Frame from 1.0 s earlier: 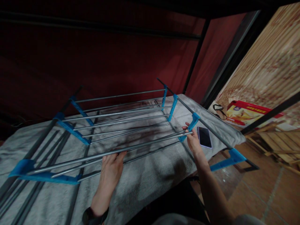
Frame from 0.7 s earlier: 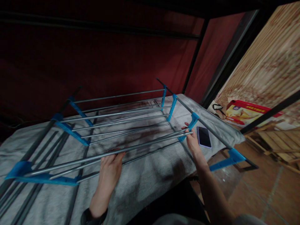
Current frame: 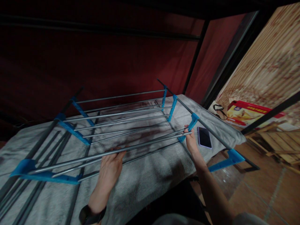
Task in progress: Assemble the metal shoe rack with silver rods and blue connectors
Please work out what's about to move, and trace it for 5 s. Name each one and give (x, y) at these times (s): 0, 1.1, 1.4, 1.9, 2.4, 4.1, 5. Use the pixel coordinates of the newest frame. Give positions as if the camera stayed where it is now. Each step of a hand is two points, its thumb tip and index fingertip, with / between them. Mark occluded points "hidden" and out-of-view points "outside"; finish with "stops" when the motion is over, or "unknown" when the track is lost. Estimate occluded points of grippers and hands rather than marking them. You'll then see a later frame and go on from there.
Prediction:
silver metal rod: (126, 147) (126, 147) (126, 147) (126, 147) (126, 147) (123, 141) (123, 142)
left hand: (119, 158)/(125, 151) (119, 158)/(126, 153) (119, 158)/(126, 152) (120, 158)/(127, 152) (122, 170)/(131, 159) (194, 123)/(190, 126) (193, 123)/(190, 125)
right hand: (186, 130)/(186, 128) (187, 131)/(186, 128) (187, 130)/(185, 128) (187, 131)/(185, 128) (188, 132)/(192, 126) (187, 124)/(189, 122) (187, 126)/(187, 126)

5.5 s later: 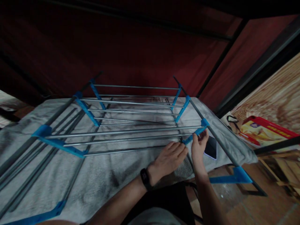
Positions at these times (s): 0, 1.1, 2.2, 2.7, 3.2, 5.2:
left hand: (181, 155)/(188, 151) (144, 150)/(149, 147) stops
right hand: (196, 135)/(203, 129) (183, 148)/(186, 142) unknown

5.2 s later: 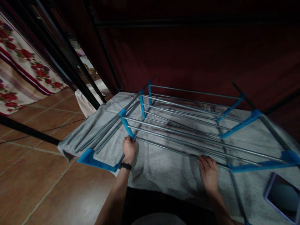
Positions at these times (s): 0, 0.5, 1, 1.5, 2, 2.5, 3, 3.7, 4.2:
right hand: (199, 162)/(198, 158) (200, 163)/(198, 158) (199, 163)/(198, 158) (199, 163)/(198, 158) (199, 163)/(198, 159) (199, 162)/(198, 157) (199, 160)/(197, 155) (225, 174)/(225, 170) (233, 173)/(235, 166)

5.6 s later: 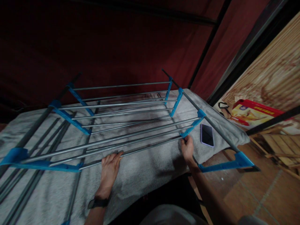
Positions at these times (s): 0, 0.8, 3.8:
left hand: (121, 158)/(124, 153) (122, 158)/(124, 154) (80, 173)/(79, 169)

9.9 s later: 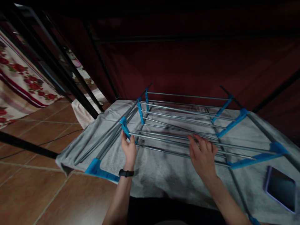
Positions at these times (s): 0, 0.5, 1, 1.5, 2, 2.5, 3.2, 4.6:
silver metal rod: (185, 139) (176, 139) (176, 139) (176, 139) (177, 139) (178, 141) (175, 159) (177, 150)
left hand: (132, 136)/(126, 130) (133, 136)/(127, 129) (135, 149)/(128, 141) (139, 156)/(132, 147) (141, 155)/(135, 146) (142, 155)/(137, 145) (136, 151)/(129, 144) (156, 154)/(160, 149)
right hand: (193, 146)/(188, 136) (181, 139)/(179, 138) (176, 152)/(169, 151) (181, 150)/(178, 147) (178, 145)/(176, 140) (176, 144)/(177, 139) (178, 159)/(176, 158) (172, 153)/(173, 152)

